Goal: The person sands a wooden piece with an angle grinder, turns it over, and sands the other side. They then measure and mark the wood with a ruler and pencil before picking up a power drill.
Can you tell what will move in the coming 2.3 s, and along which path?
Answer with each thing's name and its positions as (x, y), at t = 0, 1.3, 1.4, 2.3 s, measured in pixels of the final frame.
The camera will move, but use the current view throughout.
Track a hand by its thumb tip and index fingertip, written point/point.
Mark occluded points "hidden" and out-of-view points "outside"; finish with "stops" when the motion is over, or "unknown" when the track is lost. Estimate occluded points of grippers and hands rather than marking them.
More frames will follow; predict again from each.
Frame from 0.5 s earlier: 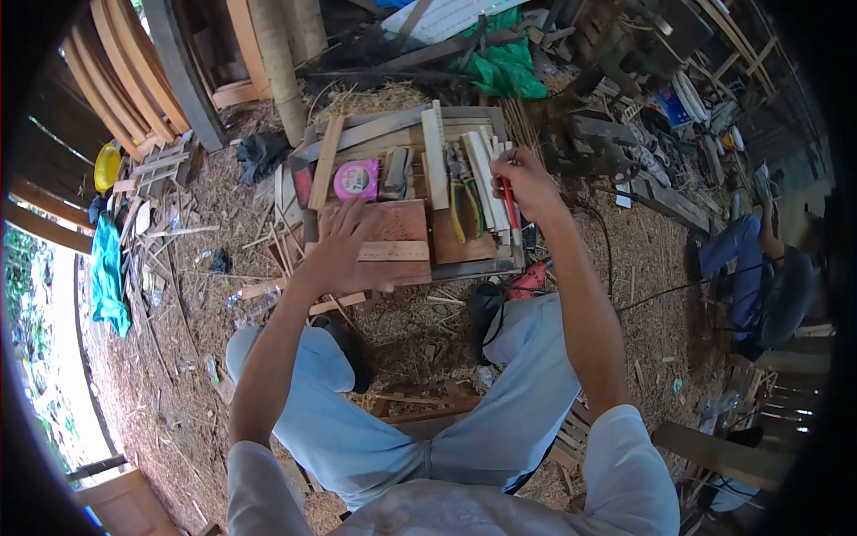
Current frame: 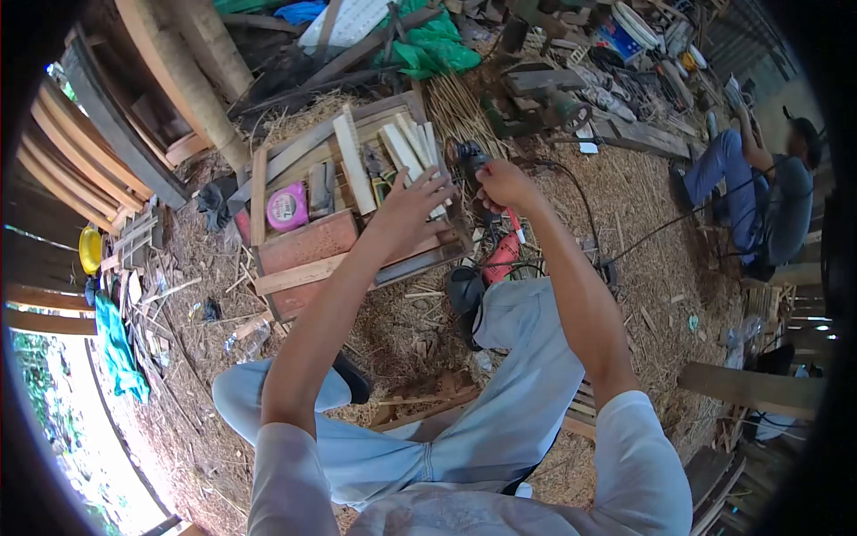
red pencil-like hand tool: (514, 222) (491, 252) stops
left hand: (449, 219)/(452, 183) (469, 256)/(467, 251) (471, 254)/(468, 250) (480, 253)/(480, 252)
right hand: (474, 173)/(479, 182) (484, 250)/(483, 258) (487, 248)/(490, 258) (490, 254)/(490, 258)

